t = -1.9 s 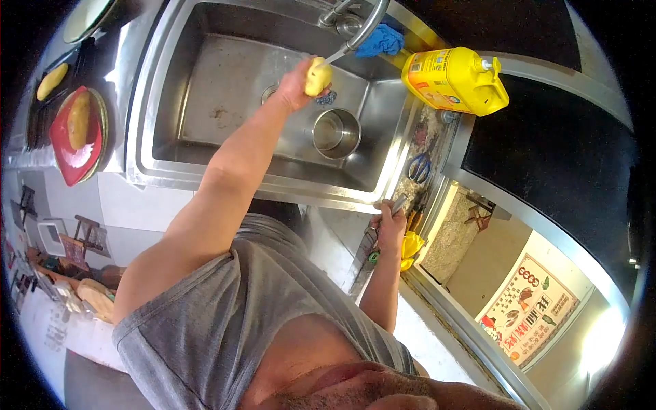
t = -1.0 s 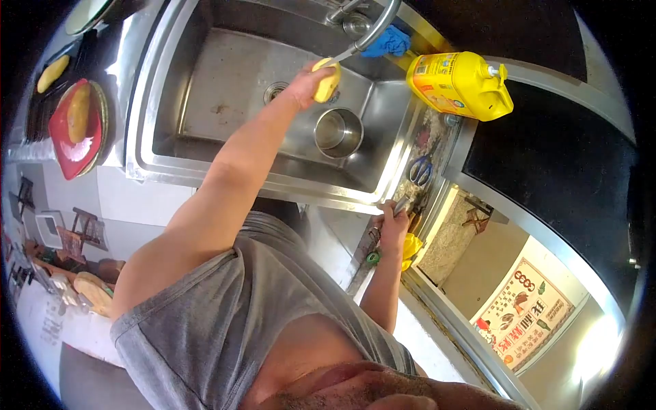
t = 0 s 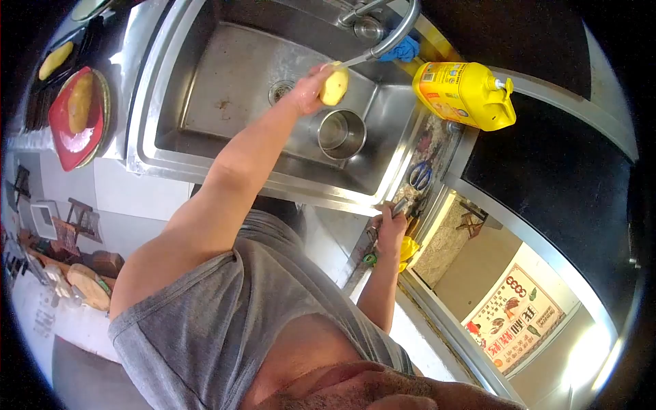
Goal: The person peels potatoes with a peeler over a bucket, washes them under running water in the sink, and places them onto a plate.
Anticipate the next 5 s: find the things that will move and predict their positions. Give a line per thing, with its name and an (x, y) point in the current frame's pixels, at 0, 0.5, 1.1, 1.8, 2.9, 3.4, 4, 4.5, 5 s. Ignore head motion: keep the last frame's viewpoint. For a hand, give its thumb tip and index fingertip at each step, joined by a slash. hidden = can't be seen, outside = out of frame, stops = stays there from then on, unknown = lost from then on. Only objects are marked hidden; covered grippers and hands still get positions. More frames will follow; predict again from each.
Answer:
small peeled potato: (334, 84) (332, 77) (341, 69) (342, 72) (350, 68) (298, 71) (275, 104) (240, 104) (58, 126)
metal vegetable peeler: (394, 213) (396, 211) (399, 209) (400, 203) (422, 88) (386, 25) (403, 87) (400, 158) (369, 206)
left hand: (335, 68)/(339, 67) (335, 63)/(337, 59) (345, 68)/(340, 51) (339, 60)/(342, 52) (341, 42)/(361, 55) (312, 65)/(304, 67) (282, 123)/(283, 95) (246, 123)/(229, 95) (62, 122)/(49, 135)
right hand: (384, 207)/(382, 207) (386, 207)/(384, 207) (388, 205)/(386, 204) (388, 199)/(388, 197) (411, 85)/(406, 89) (384, 8)/(377, 5) (391, 81)/(388, 80) (395, 149)/(392, 147) (362, 195)/(362, 191)

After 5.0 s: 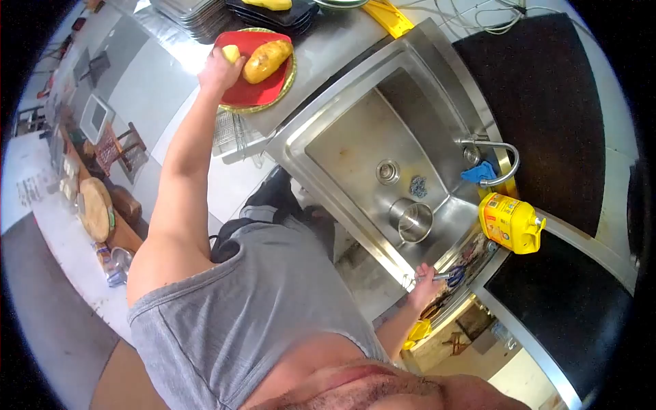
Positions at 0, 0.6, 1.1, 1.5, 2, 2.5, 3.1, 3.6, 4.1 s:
large potato: (266, 61) (283, 54) (335, 284) (297, 327) (290, 324) (288, 308) (288, 298) (286, 297) (281, 298)
metal vegetable peeler: (433, 278) (374, 325) (287, 372) (269, 378) (297, 342) (294, 311) (293, 311) (275, 293) (285, 300)
left hand: (244, 56)/(217, 52) (286, 72)/(271, 51) (343, 293)/(341, 298) (311, 334)/(301, 338) (304, 330)/(297, 334) (302, 314)/(294, 317) (302, 303)/(295, 306) (300, 302)/(293, 304) (295, 303)/(289, 307)
right hand: (433, 268)/(431, 266) (386, 319)/(382, 318) (298, 380)/(296, 373) (275, 388)/(276, 379) (305, 351)/(304, 344) (297, 310)/(304, 315) (299, 318)/(298, 313) (284, 296)/(281, 297) (291, 300)/(289, 302)

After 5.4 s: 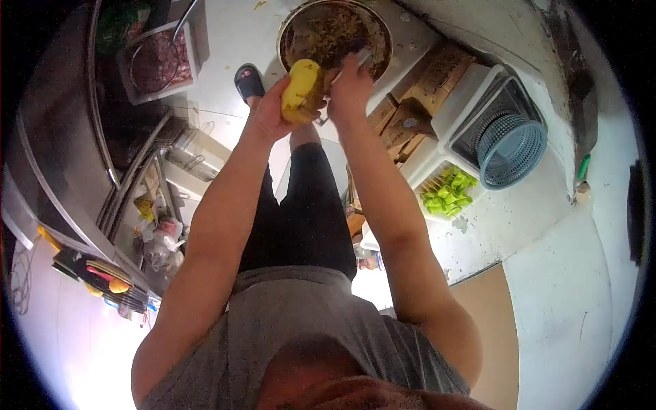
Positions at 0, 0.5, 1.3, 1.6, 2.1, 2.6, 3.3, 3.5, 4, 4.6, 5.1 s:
large potato: (302, 91) (302, 87) (302, 99) (301, 93) (300, 98) (298, 104) (311, 114) (325, 121) (326, 100) (326, 117) (321, 118)
metal vegetable peeler: (343, 75) (343, 68) (364, 51) (341, 72) (344, 71) (354, 58) (358, 58) (373, 48) (343, 79) (366, 51) (380, 59)
left hand: (289, 75)/(313, 75) (288, 74)/(309, 74) (288, 83)/(312, 85) (286, 78)/(309, 78) (285, 83)/(311, 81) (283, 90)/(311, 88) (296, 98)/(322, 96) (307, 108)/(330, 103) (305, 91)/(330, 81) (310, 106)/(334, 99) (301, 107)/(325, 101)
right hand: (351, 53)/(341, 62) (348, 46)/(350, 53) (366, 36)/(370, 41) (359, 48)/(344, 57) (354, 52)/(347, 57) (350, 41)/(351, 48) (358, 40)/(364, 36) (361, 49)/(371, 38) (349, 45)/(344, 53) (353, 39)/(366, 33) (360, 45)/(377, 38)

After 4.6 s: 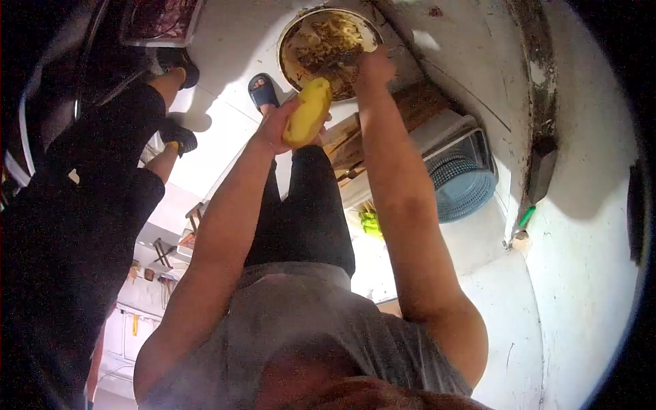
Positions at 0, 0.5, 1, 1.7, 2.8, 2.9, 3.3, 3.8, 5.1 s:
metal vegetable peeler: (360, 68) (369, 79) (362, 72) (337, 92) (352, 71) (368, 73) (345, 82) (350, 78) (350, 84)
right hand: (354, 53)/(367, 52) (358, 60)/(374, 60) (373, 50)/(359, 63) (349, 72)/(343, 79) (367, 52)/(359, 62) (373, 51)/(367, 60) (353, 67)/(351, 72) (363, 54)/(364, 61) (364, 59)/(357, 64)

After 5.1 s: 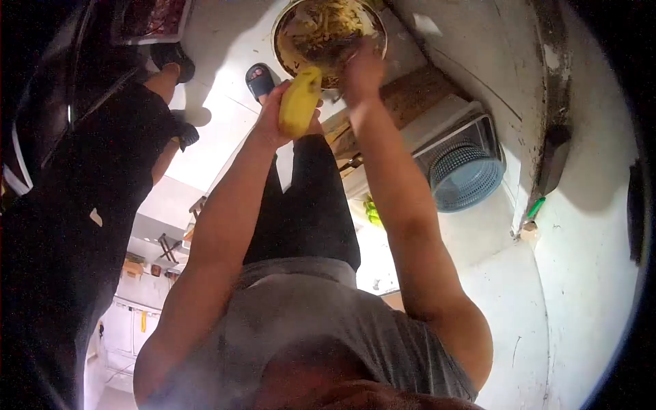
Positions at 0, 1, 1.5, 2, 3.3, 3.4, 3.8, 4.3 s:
large potato: (299, 101) (307, 112) (309, 105) (304, 108) (302, 100) (305, 100) (305, 110) (314, 111)
metal vegetable peeler: (350, 70) (372, 60) (370, 65) (369, 59) (344, 69) (345, 67) (357, 63) (361, 64)
left hand: (288, 83)/(313, 85) (301, 97)/(307, 87) (311, 113)/(305, 89) (308, 117)/(295, 88) (312, 118)/(296, 83) (316, 119)/(300, 84) (312, 115)/(301, 88) (324, 109)/(313, 87)
right hand: (364, 42)/(356, 48) (377, 39)/(376, 43) (386, 40)/(374, 50) (381, 63)/(385, 49) (360, 43)/(350, 51) (372, 46)/(355, 52) (369, 47)/(362, 49) (379, 35)/(367, 42)

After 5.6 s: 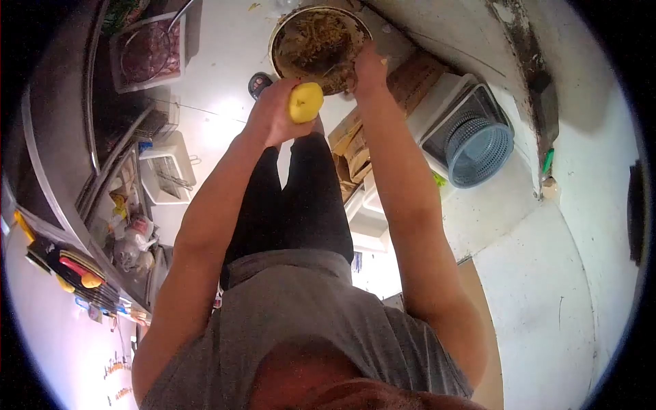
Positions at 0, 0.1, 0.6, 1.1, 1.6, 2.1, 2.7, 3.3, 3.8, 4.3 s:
large potato: (304, 102) (307, 101) (306, 97) (319, 105) (313, 115) (307, 127) (305, 118) (299, 115) (303, 118) (292, 112)
metal vegetable peeler: (356, 75) (338, 79) (356, 72) (350, 70) (368, 73) (337, 81) (349, 82) (359, 81) (334, 75) (355, 85)
left hand: (311, 122)/(297, 80) (316, 121)/(303, 81) (318, 99)/(301, 77) (337, 114)/(312, 82) (326, 117)/(307, 91) (300, 117)/(316, 107) (291, 90)/(317, 97) (284, 92)/(312, 93) (287, 91)/(317, 96) (275, 88)/(308, 86)
right hand: (367, 43)/(356, 53) (356, 43)/(343, 54) (372, 45)/(360, 50) (372, 37)/(364, 45) (391, 48)/(375, 52) (360, 47)/(346, 54) (376, 54)/(367, 57) (385, 55)/(368, 54) (362, 44)/(352, 47) (383, 59)/(367, 59)

